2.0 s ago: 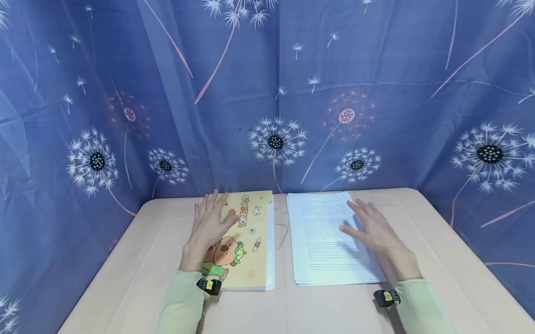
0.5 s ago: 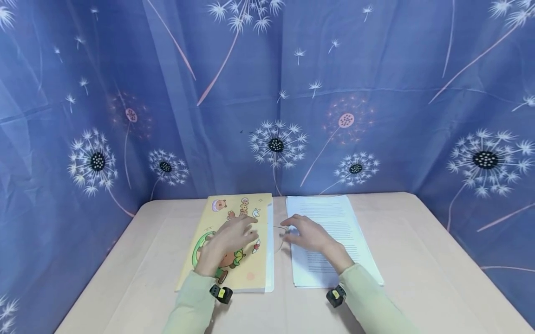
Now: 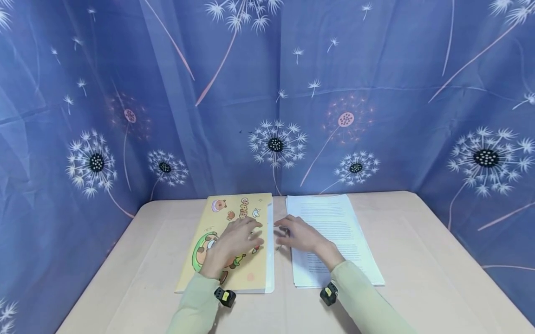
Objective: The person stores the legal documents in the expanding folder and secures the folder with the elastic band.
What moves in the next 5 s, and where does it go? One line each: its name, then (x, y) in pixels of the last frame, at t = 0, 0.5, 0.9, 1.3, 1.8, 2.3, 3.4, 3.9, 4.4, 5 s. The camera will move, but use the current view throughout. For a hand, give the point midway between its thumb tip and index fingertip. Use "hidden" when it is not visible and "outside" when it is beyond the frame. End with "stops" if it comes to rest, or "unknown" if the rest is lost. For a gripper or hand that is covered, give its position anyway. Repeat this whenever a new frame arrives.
left hand: (265, 232) (272, 240) (274, 244) (273, 245) (272, 240) (253, 225) (204, 205) (214, 206) (216, 206) (219, 206)
right hand: (278, 233) (274, 237) (273, 240) (274, 240) (273, 241) (273, 241) (273, 241) (273, 241) (279, 228) (311, 226)

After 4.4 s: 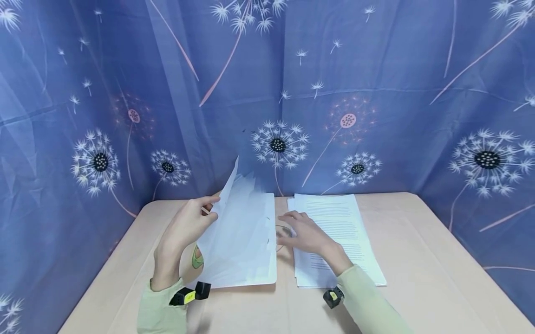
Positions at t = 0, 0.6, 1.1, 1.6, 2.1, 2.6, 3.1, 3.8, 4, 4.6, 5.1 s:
sheaf of printed white documents: (334, 239) (334, 239) (334, 239) (334, 239) (334, 239) (334, 239) (334, 239) (333, 237) (334, 237) (339, 226) (340, 217)
right hand: (281, 229) (313, 227) (332, 223) (351, 222) (362, 226) (365, 230) (366, 236) (367, 235) (368, 234) (373, 223) (377, 214)

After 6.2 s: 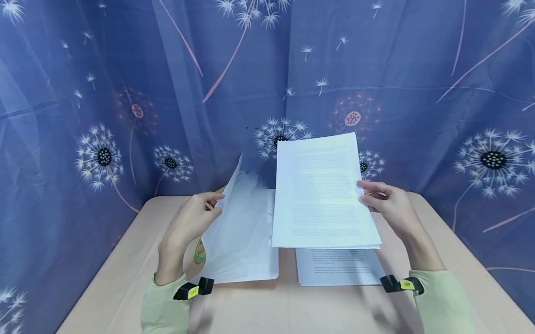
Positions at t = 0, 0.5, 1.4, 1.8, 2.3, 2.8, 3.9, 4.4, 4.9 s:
sheaf of printed white documents: (322, 192) (307, 180) (278, 178) (271, 191) (259, 203) (253, 204) (246, 205) (241, 210) (240, 209)
right hand: (361, 189) (347, 174) (317, 168) (308, 175) (291, 183) (281, 184) (269, 187) (259, 194) (261, 191)

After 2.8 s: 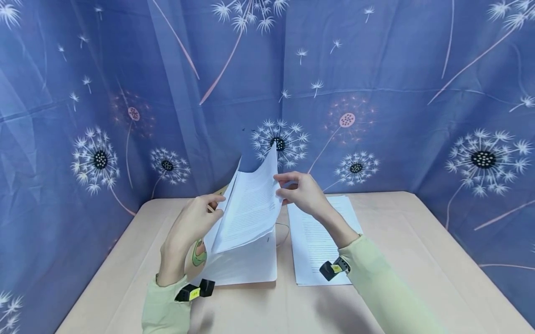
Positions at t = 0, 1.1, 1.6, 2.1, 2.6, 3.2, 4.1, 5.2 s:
sheaf of printed white documents: (250, 205) (243, 207) (238, 211) (238, 210) (236, 213) stops
right hand: (278, 185) (266, 188) (256, 195) (258, 192) (251, 200) (246, 210) (244, 213) (242, 221)

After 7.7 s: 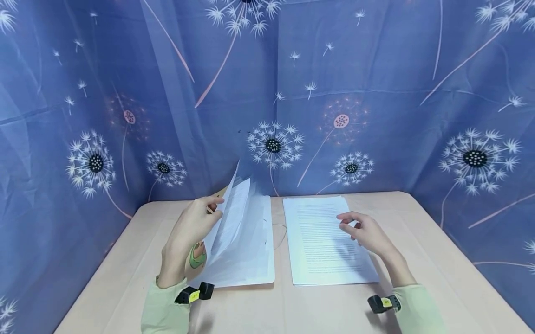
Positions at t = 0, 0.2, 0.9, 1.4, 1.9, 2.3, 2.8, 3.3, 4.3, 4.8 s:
sheaf of printed white documents: (325, 239) (325, 239) (325, 239) (326, 240) (327, 239) (328, 238) (330, 238) (334, 235) (333, 227) (333, 220)
right hand: (341, 221) (346, 223) (353, 230) (357, 233) (358, 235) (361, 232) (362, 229) (364, 229) (366, 222) (366, 217)

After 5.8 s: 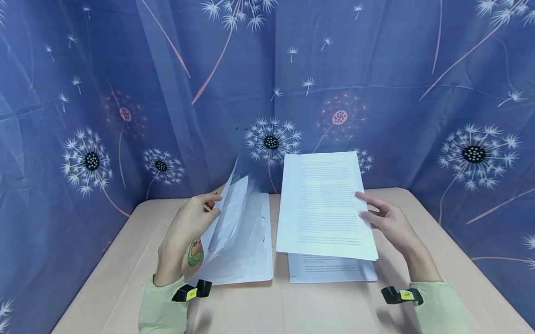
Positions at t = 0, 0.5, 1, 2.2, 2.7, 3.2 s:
sheaf of printed white documents: (324, 203) (313, 197) (301, 199) (279, 213) (272, 218) (266, 216)
right hand: (360, 202) (348, 198) (336, 200) (312, 214) (308, 214) (298, 208)

